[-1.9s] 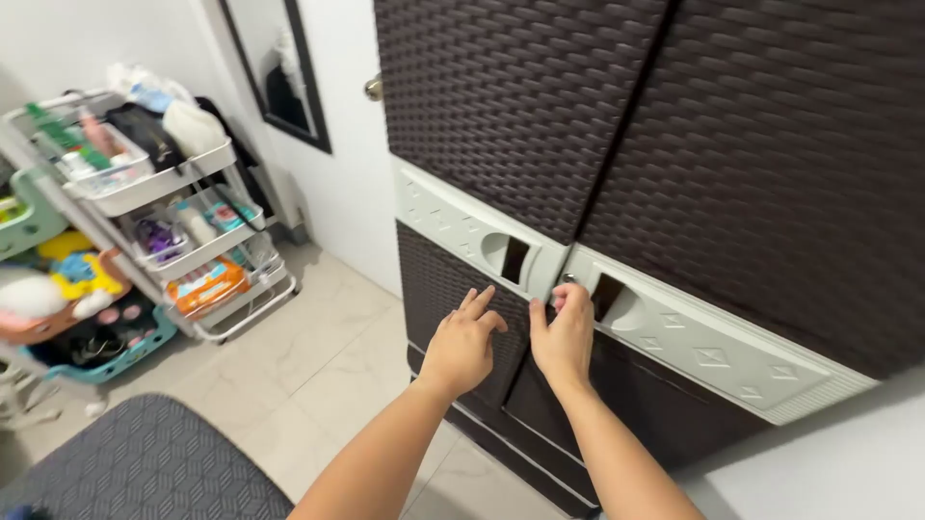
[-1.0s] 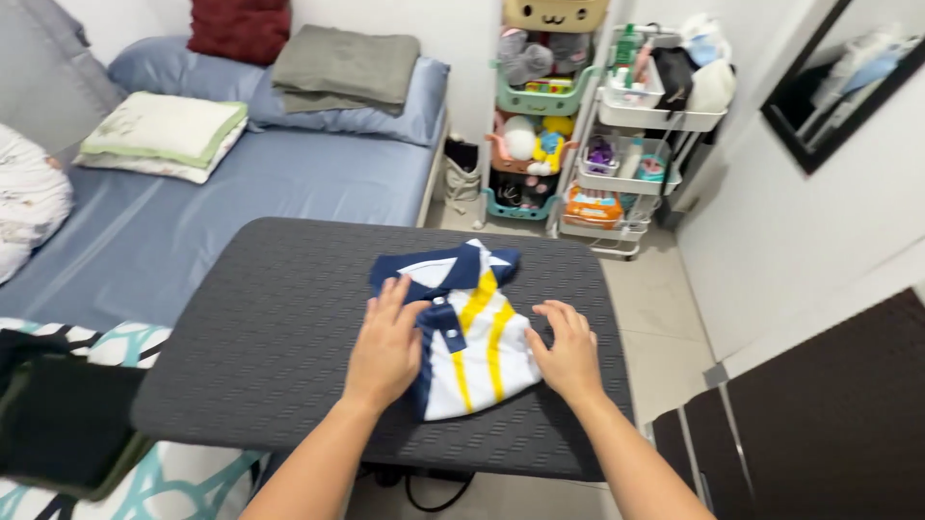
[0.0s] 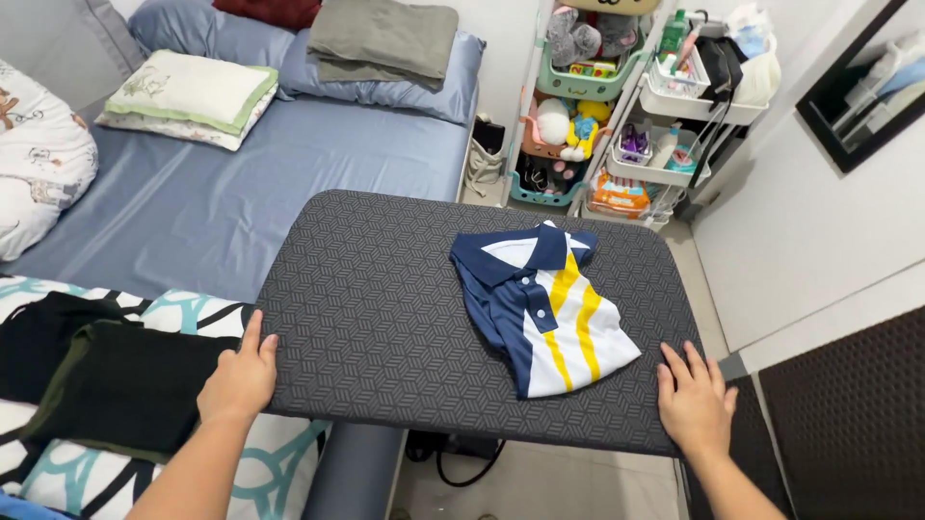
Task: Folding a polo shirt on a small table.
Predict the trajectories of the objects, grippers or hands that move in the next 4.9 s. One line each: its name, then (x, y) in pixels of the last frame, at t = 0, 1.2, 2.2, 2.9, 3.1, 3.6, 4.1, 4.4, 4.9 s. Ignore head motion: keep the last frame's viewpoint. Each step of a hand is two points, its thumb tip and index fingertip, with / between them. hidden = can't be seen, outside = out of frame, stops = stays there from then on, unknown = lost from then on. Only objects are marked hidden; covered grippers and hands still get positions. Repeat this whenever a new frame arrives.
navy, white and yellow polo shirt: (539, 308) (539, 296) (472, 267) (500, 250) (523, 238) (502, 292) (478, 318) (514, 354) (514, 111)
left hand: (276, 335)/(257, 311) (514, 296)/(529, 242) (333, 224)/(315, 170) (341, 228)/(343, 231) (269, 182)/(278, 186) (403, 379)/(407, 386) (247, 348)/(285, 331) (358, 370)/(394, 379) (316, 73)/(355, 83)
right hand: (659, 370)/(666, 346) (552, 296)/(550, 293) (649, 214)/(679, 197) (712, 251)/(709, 240) (775, 230)/(778, 219) (510, 359)/(486, 369) (723, 293)/(705, 277) (673, 352)/(657, 352) (714, 108)/(690, 105)

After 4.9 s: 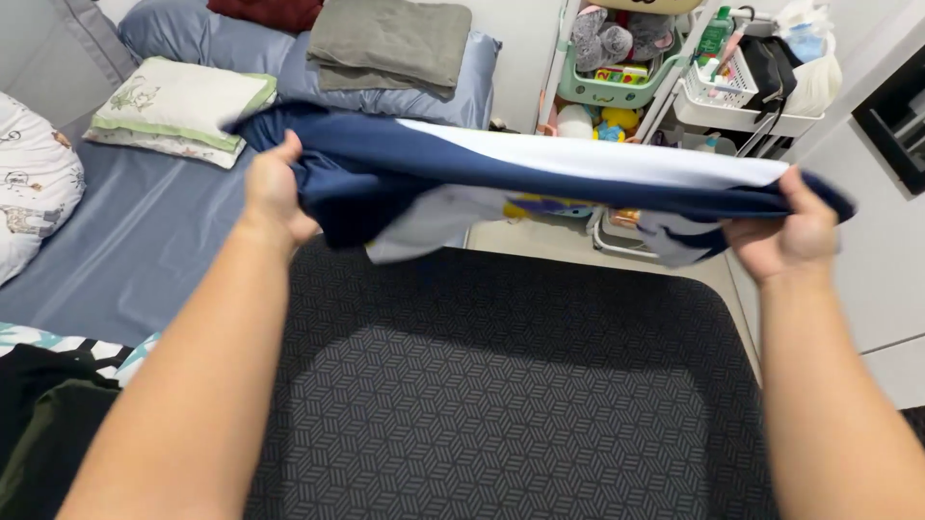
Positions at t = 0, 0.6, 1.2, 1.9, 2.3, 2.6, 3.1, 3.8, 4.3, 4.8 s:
navy, white and yellow polo shirt: (535, 176) (513, 373) (503, 402) (499, 417) (509, 409) (500, 404) (493, 402) (485, 409) stops
left hand: (297, 128)/(346, 136) (289, 389)/(293, 381) (241, 484)/(259, 462) (280, 273)/(274, 272) (329, 246)/(309, 256) (317, 240)/(314, 247) (295, 264)/(308, 253) (460, 326)/(455, 288) (460, 439)/(454, 390) (210, 455)/(191, 429)
right hand: (788, 170)/(754, 162) (729, 428)/(719, 412) outside/(787, 500) (696, 318)/(726, 310) (707, 315)/(741, 326) (706, 324)/(742, 334) (715, 326)/(744, 333) (513, 326)/(537, 285) (478, 429)/(497, 376) (715, 465)/(748, 446)

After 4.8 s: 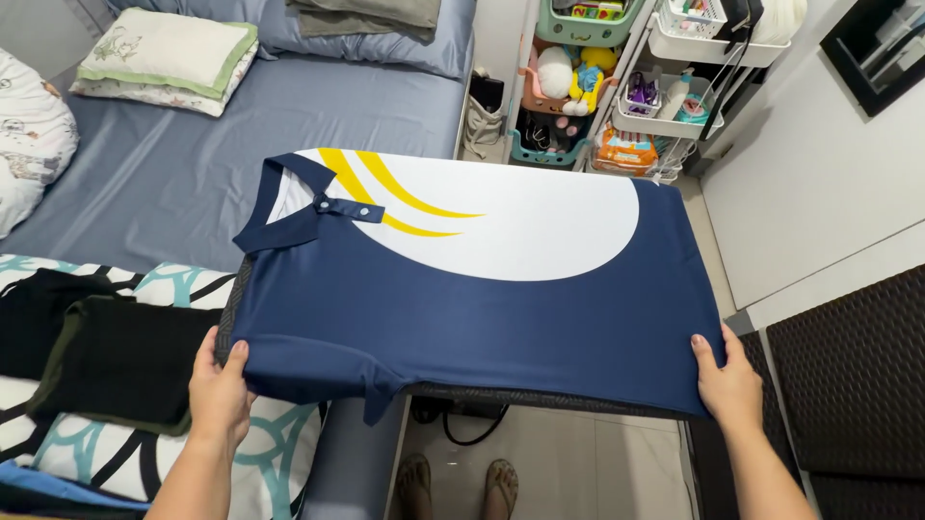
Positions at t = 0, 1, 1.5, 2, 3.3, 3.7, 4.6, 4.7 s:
navy, white and yellow polo shirt: (484, 285) (484, 285) (484, 285) (484, 285) (445, 300) (445, 296) (448, 306) (449, 297)
left hand: (242, 344)/(221, 326) (239, 368)/(216, 347) (232, 363)/(213, 342) (428, 333)/(397, 283) (278, 272)/(260, 238) (328, 236)/(318, 229) (328, 243)/(322, 237) (323, 239)/(308, 225)
right hand: (695, 341)/(723, 327) (698, 350)/(727, 338) (699, 360)/(730, 352) (498, 353)/(533, 301) (339, 248)/(337, 225) (334, 231)/(333, 228) (349, 224)/(353, 220) (362, 211)/(365, 204)

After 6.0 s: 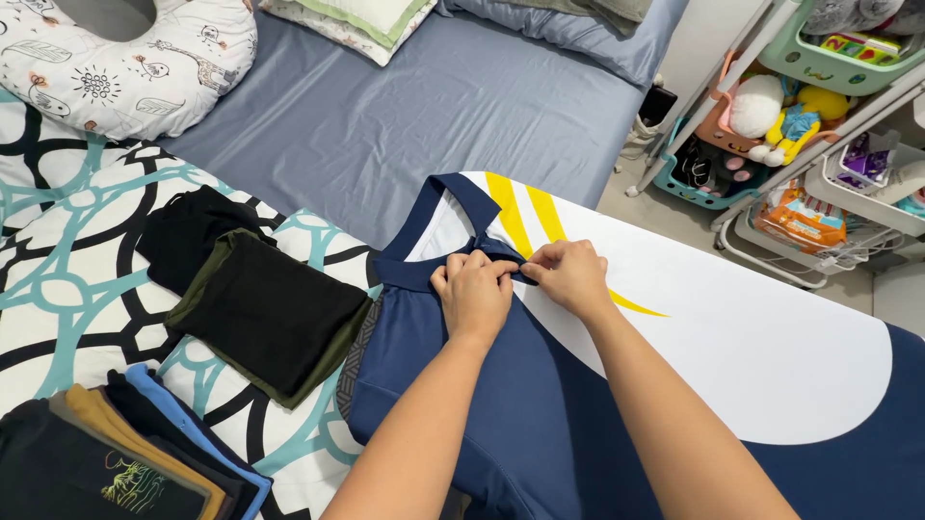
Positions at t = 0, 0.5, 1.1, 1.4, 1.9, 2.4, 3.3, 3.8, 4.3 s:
navy, white and yellow polo shirt: (614, 368) (617, 370) (622, 371) (617, 372) (622, 374) (621, 369) (630, 390) (626, 385) (619, 378)
left hand: (508, 278)/(514, 269) (503, 279)/(499, 257) (461, 293)/(472, 292) (467, 330)/(482, 329) (460, 346)/(483, 333) (448, 249)/(424, 252) (511, 270)/(503, 267) (510, 269)/(509, 273) (513, 268)/(510, 273)
right hand: (525, 270)/(532, 270) (550, 252)/(556, 256) (548, 231)/(551, 232) (580, 255)/(579, 257) (581, 256)/(577, 259) (553, 275)/(563, 251) (523, 277)/(525, 271) stops

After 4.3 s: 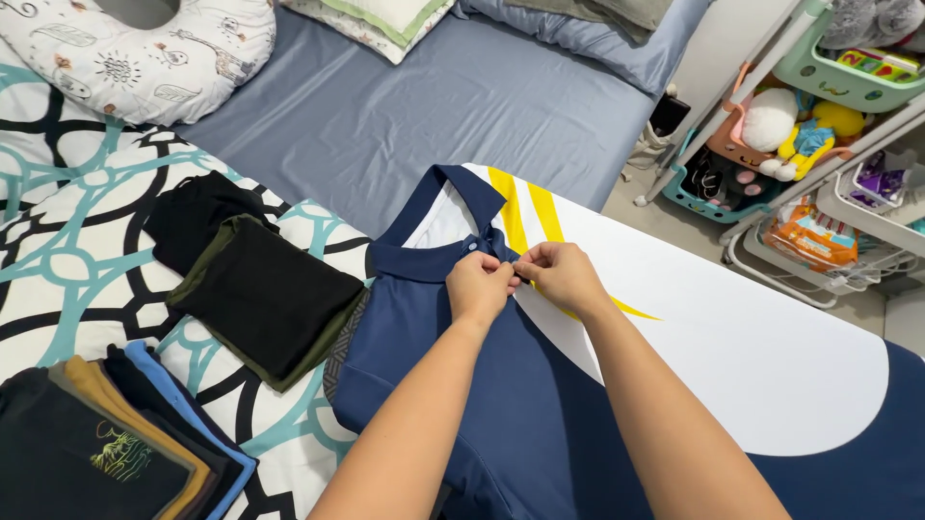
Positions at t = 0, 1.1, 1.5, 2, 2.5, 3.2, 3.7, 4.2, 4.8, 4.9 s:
navy, white and yellow polo shirt: (607, 376) (589, 358) (589, 355) (591, 357) (593, 359) (645, 396) stops
left hand: (510, 264)/(507, 269) (478, 245)/(472, 241) (480, 244)/(479, 247) (474, 240)/(476, 236) (475, 243)/(458, 229) (455, 279)/(451, 237) (564, 342)/(549, 293) (574, 405)/(560, 339) (487, 337)/(478, 291) (434, 312)/(420, 267)
right hand: (519, 267)/(524, 269) (504, 219)/(505, 214) (495, 224)/(501, 220) (491, 234)/(486, 238) (491, 238)/(491, 241) (841, 377)/(910, 363) (798, 429)/(860, 404) (728, 481)/(785, 445) (534, 428)/(587, 364) (612, 400)/(673, 355)

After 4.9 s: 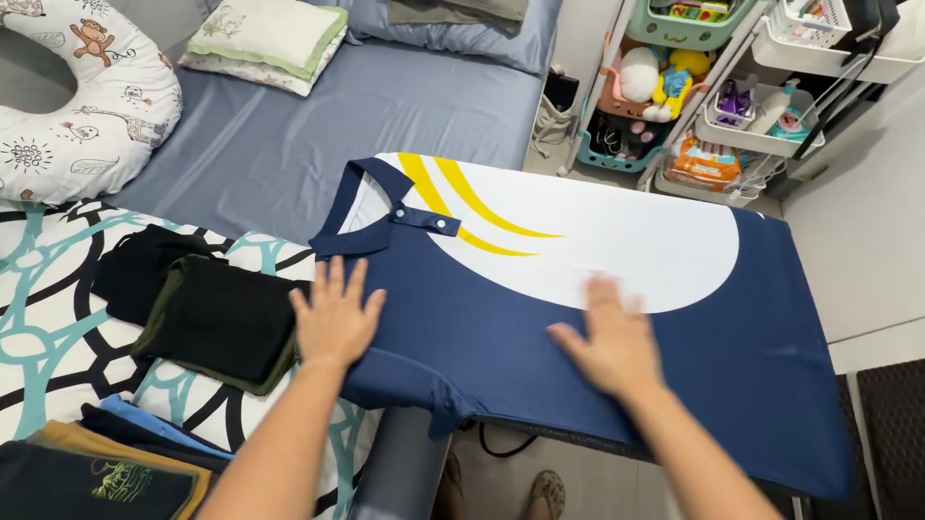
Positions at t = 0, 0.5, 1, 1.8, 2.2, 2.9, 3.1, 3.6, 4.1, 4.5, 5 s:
left hand: (384, 293)/(363, 257) (365, 303)/(337, 272) (367, 234)/(348, 227) (390, 322)/(386, 303) (377, 309)/(386, 268) (397, 327)/(397, 287) (376, 332)/(376, 292) (345, 310)/(336, 293) (330, 381)/(313, 377) (312, 416)/(301, 385) (334, 273)/(315, 292)
right hand: (554, 329)/(597, 279) (434, 361)/(452, 296) (708, 288)/(761, 269) (470, 343)/(461, 333) (454, 354)/(450, 329) (416, 360)/(435, 305) (448, 366)/(466, 312) (799, 396)/(828, 375) (791, 420)/(835, 436) (789, 427)/(850, 433) (639, 375)/(682, 328)

